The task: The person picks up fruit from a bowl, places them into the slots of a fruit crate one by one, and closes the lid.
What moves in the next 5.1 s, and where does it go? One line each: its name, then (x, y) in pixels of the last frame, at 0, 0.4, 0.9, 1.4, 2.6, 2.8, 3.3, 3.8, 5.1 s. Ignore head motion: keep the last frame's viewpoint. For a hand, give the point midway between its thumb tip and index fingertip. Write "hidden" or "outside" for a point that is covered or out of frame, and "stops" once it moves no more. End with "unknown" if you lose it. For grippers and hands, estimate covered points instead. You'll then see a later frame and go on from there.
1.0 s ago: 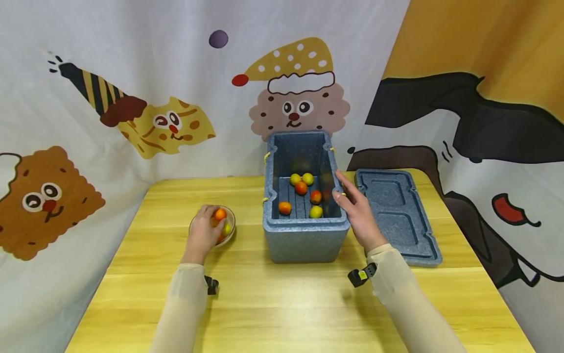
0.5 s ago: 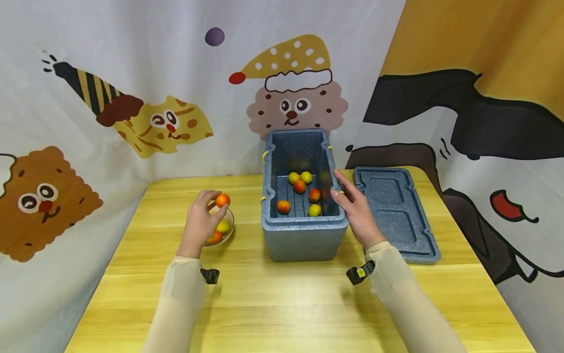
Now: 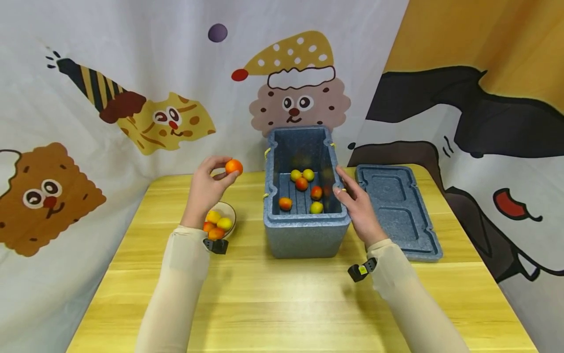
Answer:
red-orange fruit: (234, 168) (245, 145) (262, 133) (276, 131) (287, 129) (300, 198) stops
left hand: (237, 167) (247, 144) (264, 131) (275, 129) (286, 124) (283, 120) (286, 119) (285, 120) (248, 160)

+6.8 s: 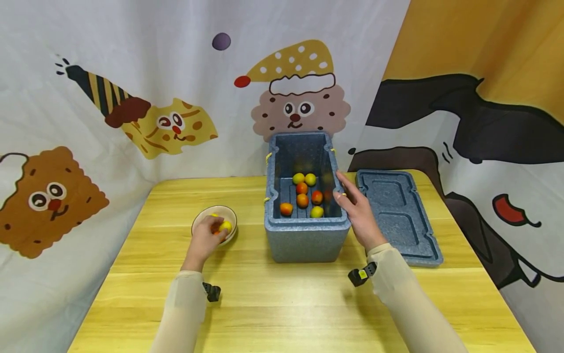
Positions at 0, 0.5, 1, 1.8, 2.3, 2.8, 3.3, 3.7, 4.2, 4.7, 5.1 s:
yellow fruit: (215, 217) hidden hidden (219, 216) (219, 196) (230, 157) (249, 130) (260, 125) (278, 118) (285, 122) (283, 124)
left hand: (226, 227) (228, 227) (229, 226) (221, 215) (220, 194) (232, 154) (251, 127) (262, 121) (280, 114) (287, 117) (285, 120)

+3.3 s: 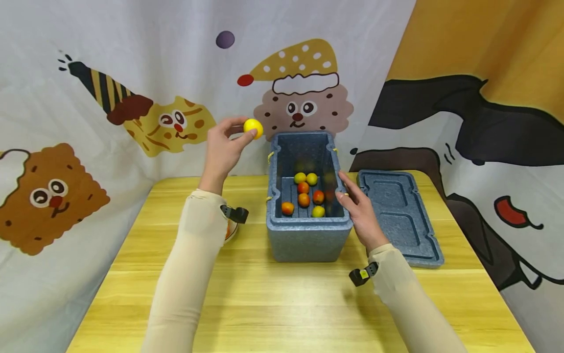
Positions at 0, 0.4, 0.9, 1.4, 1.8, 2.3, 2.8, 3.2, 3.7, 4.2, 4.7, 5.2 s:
yellow fruit: (253, 128) (264, 124) (282, 117) (288, 121) (286, 123) (288, 128) (289, 188) stops
left hand: (254, 126) (266, 120) (283, 113) (290, 116) (288, 119) (291, 123) (287, 122) (287, 123) (284, 134) (272, 147) (254, 173) (244, 200)

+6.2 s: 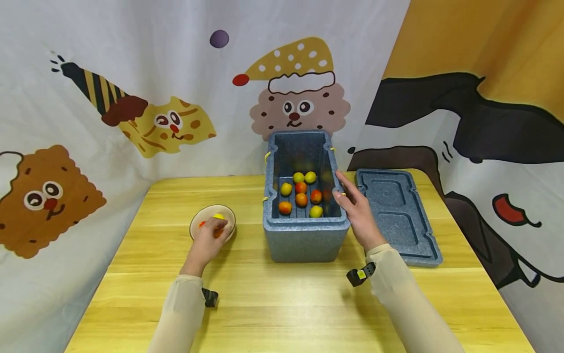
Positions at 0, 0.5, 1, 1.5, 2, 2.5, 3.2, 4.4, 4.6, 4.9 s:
red and yellow fruit: (219, 232) (217, 231) (219, 231) (222, 231) (221, 225) (226, 208) (238, 170) (268, 133) (273, 132) (281, 131)
left hand: (230, 227) (223, 229) (220, 235) (225, 232) (225, 224) (227, 203) (238, 166) (268, 128) (273, 126) (281, 124)

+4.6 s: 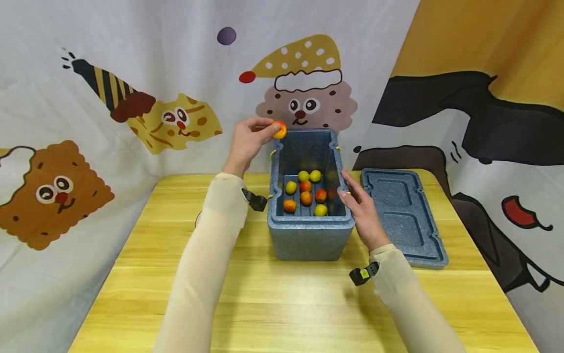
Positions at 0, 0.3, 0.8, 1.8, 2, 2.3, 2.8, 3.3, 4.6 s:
red and yellow fruit: (279, 130) (287, 130) (295, 123) (298, 176) stops
left hand: (279, 124) (287, 123) (296, 118) (292, 115) (293, 116) (292, 117) (275, 136) (250, 163) (224, 212)

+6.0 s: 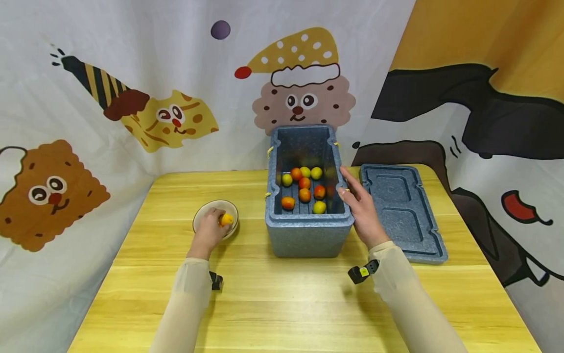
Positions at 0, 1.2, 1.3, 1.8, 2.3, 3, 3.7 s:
golden yellow fruit: (227, 219) (221, 213) (218, 213) (219, 194) (233, 161) (269, 118) (306, 112)
left hand: (228, 220) (223, 214) (221, 212) (222, 194) (235, 161) (274, 117) (309, 110)

